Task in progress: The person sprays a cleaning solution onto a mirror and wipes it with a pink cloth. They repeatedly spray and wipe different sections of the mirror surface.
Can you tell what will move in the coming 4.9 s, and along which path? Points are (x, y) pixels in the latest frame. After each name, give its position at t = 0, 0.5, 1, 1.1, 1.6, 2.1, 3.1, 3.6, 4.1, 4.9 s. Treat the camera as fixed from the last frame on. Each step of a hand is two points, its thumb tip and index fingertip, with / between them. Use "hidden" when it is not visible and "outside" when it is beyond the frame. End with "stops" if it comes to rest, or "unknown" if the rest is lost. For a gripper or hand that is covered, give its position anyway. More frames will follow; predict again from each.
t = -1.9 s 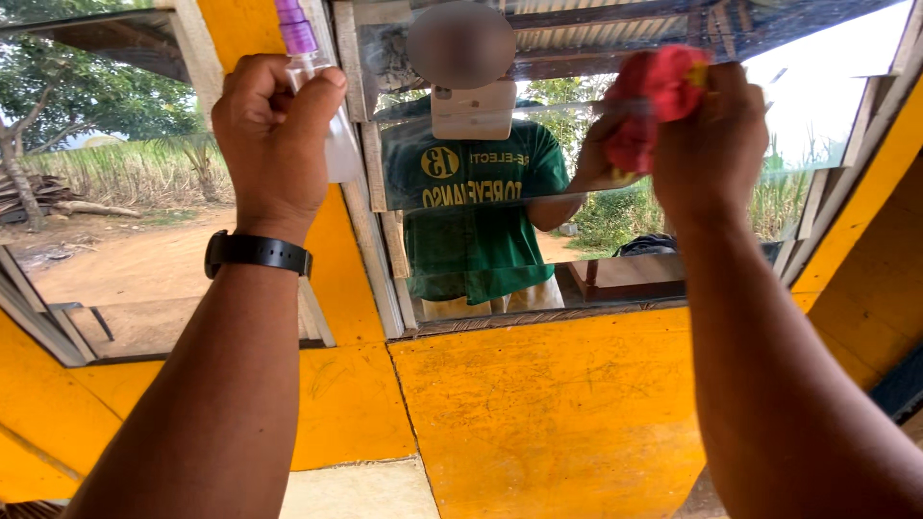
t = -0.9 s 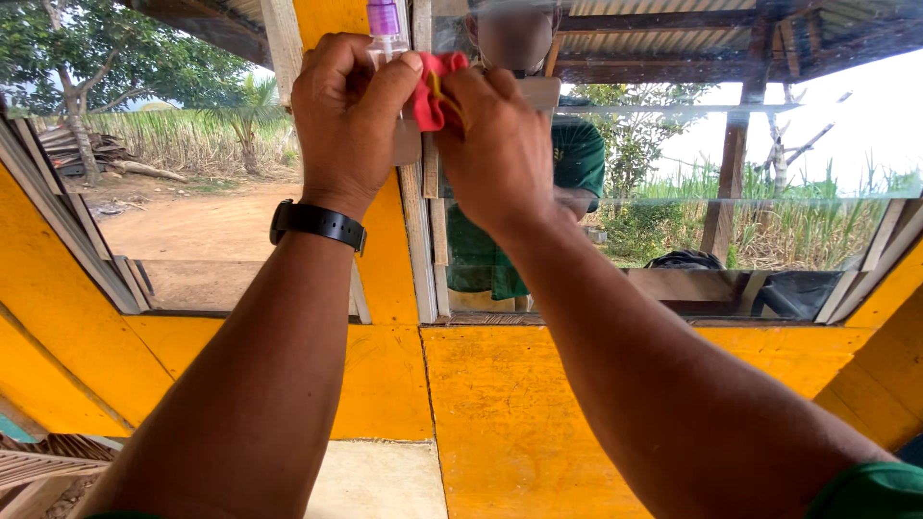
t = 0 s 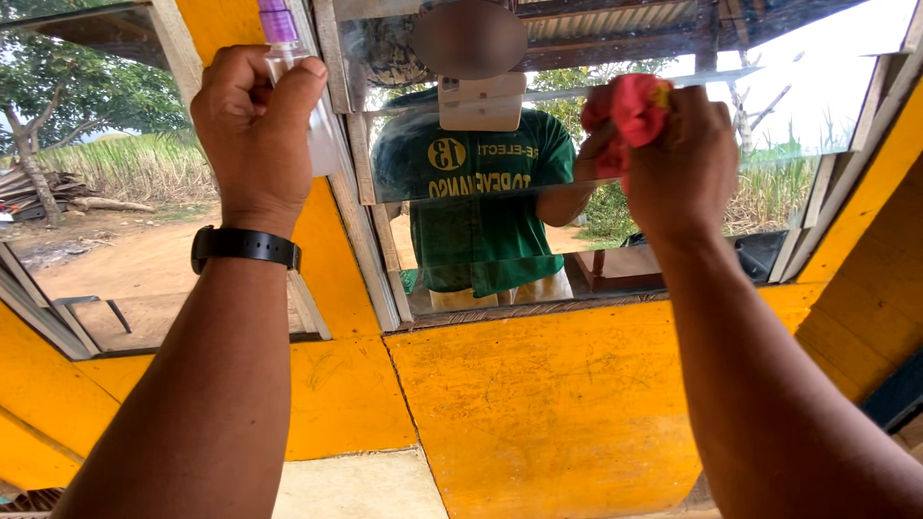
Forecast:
clear spray bottle with purple nozzle: (298, 85) (303, 88) (304, 101) (303, 102) (300, 95) (299, 89) (350, 126) (381, 121) (464, 105) (546, 101)
pink cloth with yellow trim: (639, 112) (651, 122) (404, 157) (383, 164) (469, 144) (673, 125) (480, 44) (611, 22) (721, 39) (862, 33)
left hand: (312, 68)/(297, 83) (313, 76)/(299, 88) (315, 80)/(297, 74) (315, 77)/(295, 80) (313, 74)/(295, 86) (310, 83)/(297, 95) (371, 115)/(350, 129) (400, 104)/(381, 115) (486, 86)/(470, 97) (571, 89)/(550, 96)
right hand: (631, 109)/(650, 106) (638, 118)/(650, 108) (412, 175)/(417, 132) (392, 184)/(390, 139) (470, 163)/(481, 124) (669, 125)/(687, 116) (501, 56)/(505, 6) (608, 38)/(633, 2) (717, 46)/(736, 8) (847, 44)/(887, 27)

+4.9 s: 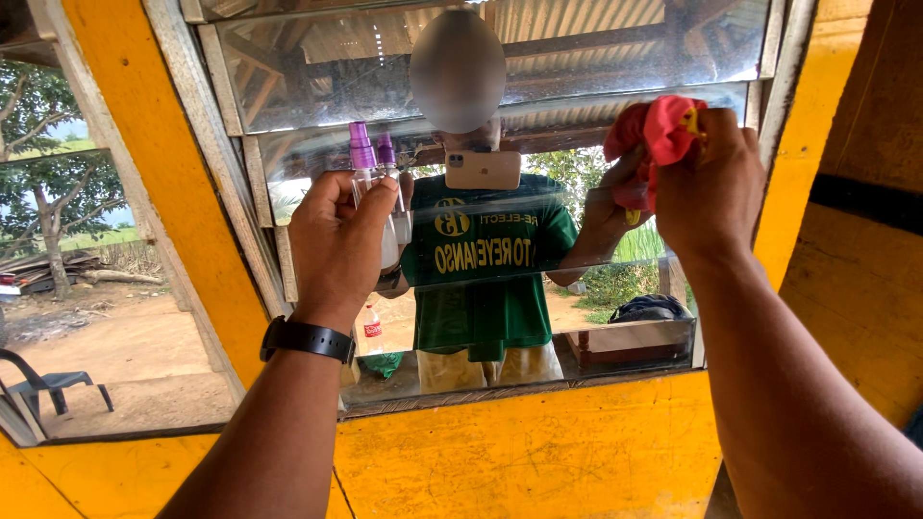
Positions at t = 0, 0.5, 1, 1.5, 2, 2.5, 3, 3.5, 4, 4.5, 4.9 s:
clear spray bottle with purple nozzle: (374, 196) (387, 195) (384, 195) (377, 194) (374, 191) (376, 191) (376, 183) (404, 176) (398, 177) (397, 182) (377, 183)
pink cloth with yellow trim: (674, 133) (695, 121) (593, 127) (689, 111) (700, 130) (535, 168) (603, 155) (590, 160) (544, 158) (548, 85) (591, 67)
left hand: (390, 187)/(383, 191) (404, 184)/(394, 190) (400, 184)/(391, 189) (394, 181)/(386, 191) (390, 178)/(384, 188) (394, 178)/(385, 198) (389, 171)/(380, 187) (421, 168)/(415, 176) (415, 172)/(410, 173) (416, 173)/(411, 175) (392, 174)/(390, 170)
right hand: (662, 141)/(693, 127) (685, 135)/(709, 111) (589, 142)/(606, 113) (681, 116)/(696, 101) (686, 135)/(711, 127) (528, 192)/(549, 148) (592, 165)/(614, 143) (580, 167)/(605, 145) (533, 175)/(543, 147) (542, 97)/(556, 74) (576, 62)/(572, 55)

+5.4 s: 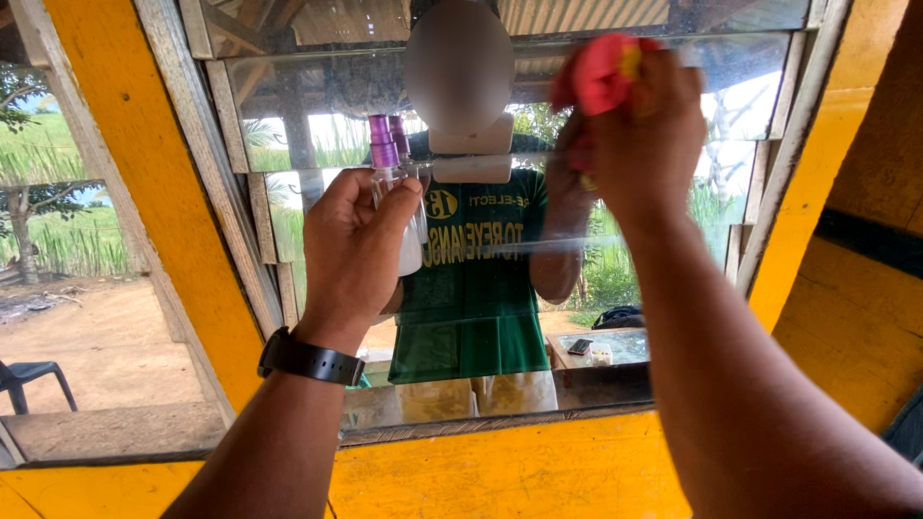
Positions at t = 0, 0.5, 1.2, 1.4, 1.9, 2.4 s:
clear spray bottle with purple nozzle: (394, 196) (390, 200) (396, 203) (404, 194) (422, 182) (435, 155)
pink cloth with yellow trim: (609, 76) (610, 95) (508, 74) (541, 72) (682, 89) (738, 76)
left hand: (412, 188)/(406, 189) (404, 190)/(403, 190) (412, 191)/(410, 198) (420, 182)/(417, 188) (438, 171)/(428, 184) (454, 141)/(435, 166)
right hand: (590, 98)/(613, 75) (608, 109)/(619, 77) (517, 87)/(535, 47) (546, 87)/(562, 53) (666, 97)/(684, 78) (734, 90)/(748, 72)

